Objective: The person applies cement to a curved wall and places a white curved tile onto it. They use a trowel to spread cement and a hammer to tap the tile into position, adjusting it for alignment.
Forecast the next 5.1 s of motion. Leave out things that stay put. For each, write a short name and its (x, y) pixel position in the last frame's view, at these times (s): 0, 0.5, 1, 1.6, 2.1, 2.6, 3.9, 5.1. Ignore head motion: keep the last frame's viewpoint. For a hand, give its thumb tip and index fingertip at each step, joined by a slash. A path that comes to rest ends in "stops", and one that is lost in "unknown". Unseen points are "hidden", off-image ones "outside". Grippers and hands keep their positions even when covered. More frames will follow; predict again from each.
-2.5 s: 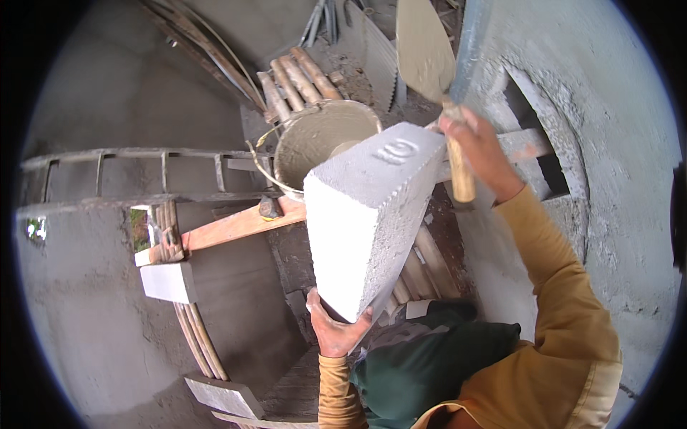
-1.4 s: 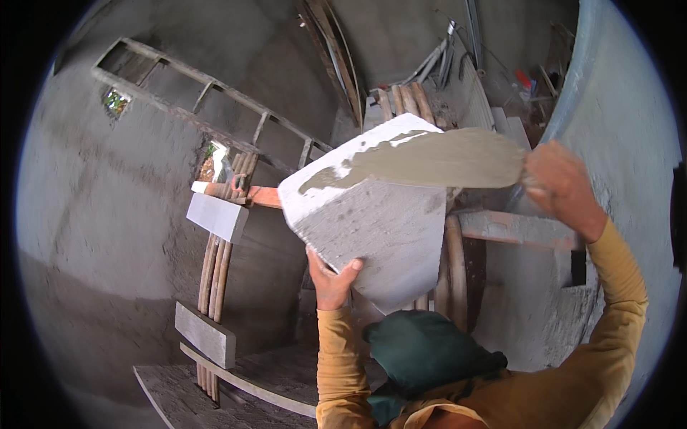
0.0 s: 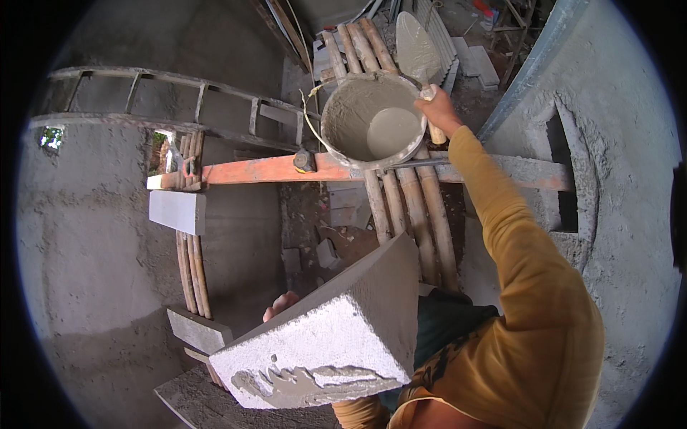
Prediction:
white lightweight concrete block: (338, 332) (339, 329) (337, 328) (345, 322) (354, 323) (351, 325) (366, 257) (339, 300)
wooden-handled steel trowel: (420, 59) (424, 72) (382, 55) (293, 46) (317, 143) (319, 185) (224, 290) (309, 140)
cement bucket with wire handle: (374, 121) (383, 119) (360, 129) (274, 180) (296, 196) (289, 191) (230, 195) (294, 197)
left hand: (259, 338)/(271, 310) (265, 322)/(272, 305) (261, 254)/(288, 242) (271, 247)/(279, 230) (283, 242)/(285, 241) (279, 241)/(278, 243) (270, 254)/(279, 244) (283, 243)/(284, 240)
right hand: (417, 101)/(423, 92) (433, 107)/(442, 97) (401, 101)/(407, 85) (329, 115)/(332, 93) (367, 133)/(368, 115) (336, 175)/(340, 174) (347, 266)/(258, 187) (380, 134)/(376, 121)

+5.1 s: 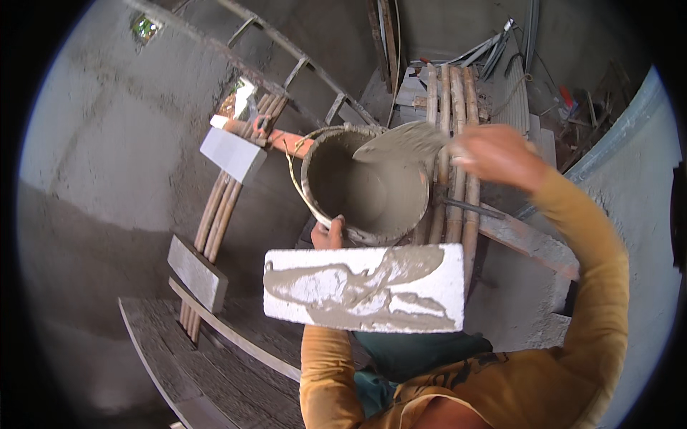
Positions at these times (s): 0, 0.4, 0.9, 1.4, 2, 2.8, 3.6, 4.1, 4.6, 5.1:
white lightweight concrete block: (363, 289) (361, 303) (379, 289) (387, 275) (365, 302) (350, 312) (343, 313) (343, 296) (343, 255) (394, 188)
wooden-handled steel trowel: (410, 144) (383, 176) (367, 149) (434, 209) (429, 148) (383, 196) (407, 128) (431, 101) (483, 119) (486, 95)
cement bucket with wire handle: (366, 186) (363, 181) (369, 186) (361, 176) (369, 184) (369, 191) (375, 181) (406, 151) (442, 140) (419, 185)
left hand: (339, 218)/(339, 217) (339, 216)/(337, 215) (342, 217)/(343, 219) (342, 219)/(342, 220) (343, 217)/(343, 218) (342, 220)/(342, 222) (342, 213)/(343, 213) (323, 206)/(355, 214) (306, 272)/(327, 258) (371, 271)/(354, 224)
right hand: (465, 163)/(465, 153) (399, 186)/(401, 183) (418, 145)/(423, 145) (529, 188)/(521, 155) (481, 166)/(483, 159) (416, 197)/(425, 200) (423, 162)/(430, 148) (443, 138)/(448, 135) (479, 147)/(486, 146) (501, 145)/(504, 140)

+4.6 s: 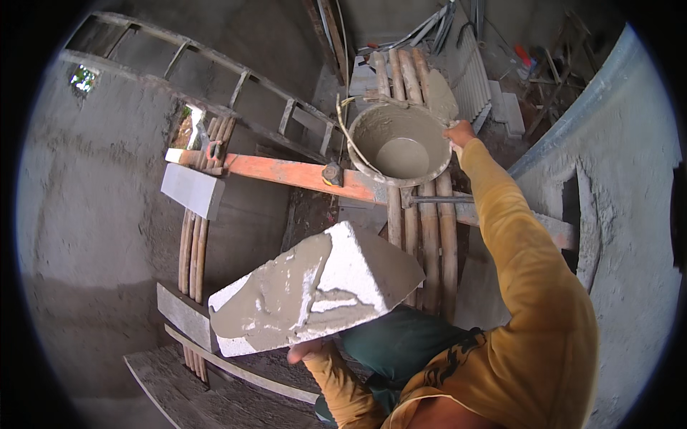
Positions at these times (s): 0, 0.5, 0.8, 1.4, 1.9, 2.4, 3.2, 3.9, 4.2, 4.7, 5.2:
white lightweight concrete block: (317, 290) (351, 223) (313, 249) (224, 401) outside outside outside outside outside outside outside
wooden-handled steel trowel: (442, 102) (442, 76) (441, 61) (319, 88) (207, 291) outside outside outside outside outside (268, 419)
cement bucket with wire handle: (399, 144) (379, 210) (358, 274) (301, 422) (301, 422) hidden hidden hidden hidden hidden hidden
left hand: (283, 317)/(302, 294) (346, 312)/(318, 262) (331, 276)/(280, 254) (259, 396)/(217, 413) outside outside outside outside outside outside outside
right hand: (442, 134)/(450, 130) (465, 126)/(468, 119) (454, 84)/(454, 84) (351, 103)/(352, 100) (231, 286)/(230, 276) outside outside outside outside outside (281, 397)/(266, 400)

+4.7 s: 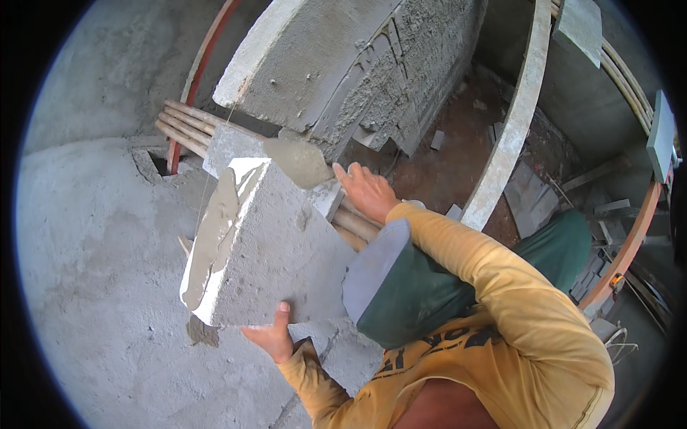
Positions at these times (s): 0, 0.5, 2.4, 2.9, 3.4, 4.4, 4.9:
white lightweight concrete block: (270, 247) (266, 226) (242, 158) (184, 96) (52, 249) (149, 234) (189, 247)
wooden-handled steel trowel: (301, 163) (533, 96) hidden hidden hidden hidden hidden
left hand: (282, 303)/(239, 293) (275, 278)/(231, 276) (205, 323)/(127, 250) unknown
right hand: (356, 192)/(341, 169) (569, 164)/(576, 139) (399, 189)/(378, 128) unknown

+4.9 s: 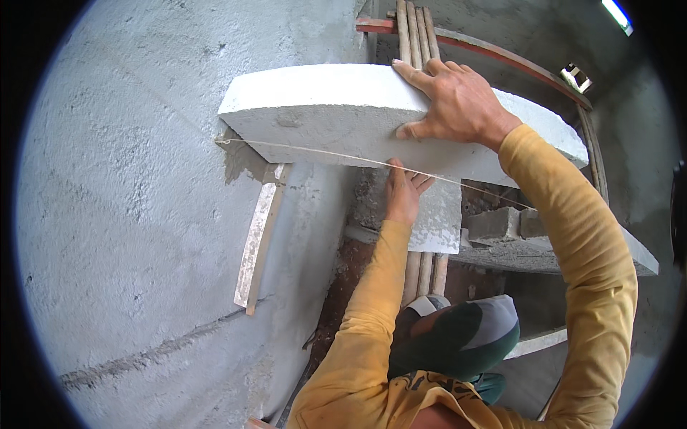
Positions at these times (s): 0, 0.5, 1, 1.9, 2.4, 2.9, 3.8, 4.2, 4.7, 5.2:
white lightweight concrete block: (392, 120) (385, 139) (415, 164) (390, 154) (386, 156) (383, 157) (439, 178) (438, 170) (440, 176) (406, 171)
left hand: (392, 158)/(407, 153) (380, 177)/(395, 171) (383, 179)/(395, 173) (350, 184)/(377, 169) (314, 180)/(333, 151) (313, 182)/(330, 152) (300, 182)/(316, 151) (289, 179)/(307, 151) (293, 176)/(309, 148) (299, 190)/(313, 163)
right hand: (407, 128)/(404, 64) (394, 156)/(395, 89) (395, 151)/(409, 103) (423, 160)/(424, 112) (421, 173)/(422, 119) (420, 177)/(421, 125) (534, 188)/(534, 123) (539, 218)/(546, 165) (537, 232)/(546, 174) (557, 252)/(579, 191)

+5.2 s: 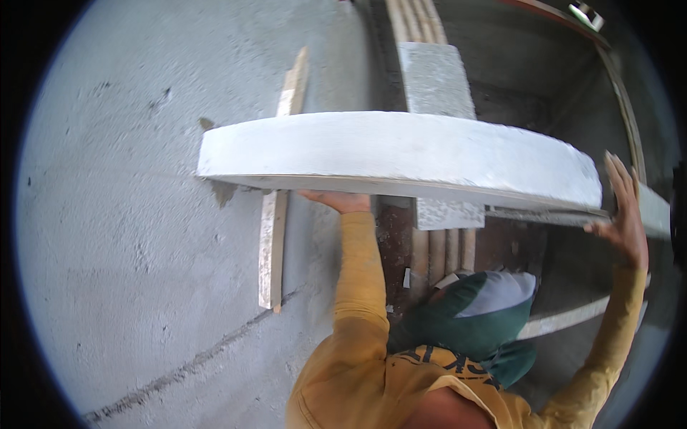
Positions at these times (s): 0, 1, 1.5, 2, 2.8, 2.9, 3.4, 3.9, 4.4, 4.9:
white lightweight concrete block: (397, 156) (462, 172) (454, 164) (456, 163) (452, 169) (452, 168) (450, 170) (376, 153) (385, 155) (408, 153)
left hand: (296, 190)/(309, 157) (289, 180)/(303, 154) (289, 180)/(303, 151) (295, 172)/(299, 153) (283, 188)/(302, 156) (284, 182)/(298, 155) (303, 173)/(322, 141) (301, 193)/(312, 163) (300, 189)/(313, 159) (448, 217)/(441, 135)
right hand: (585, 236)/(610, 160) (576, 231)/(588, 151) (577, 207)/(581, 150) (573, 224)/(584, 149) (573, 222)/(579, 152) (574, 218)/(580, 152) (592, 228)/(598, 165) (589, 213)/(595, 154) (584, 206)/(591, 148) (580, 202)/(584, 145)

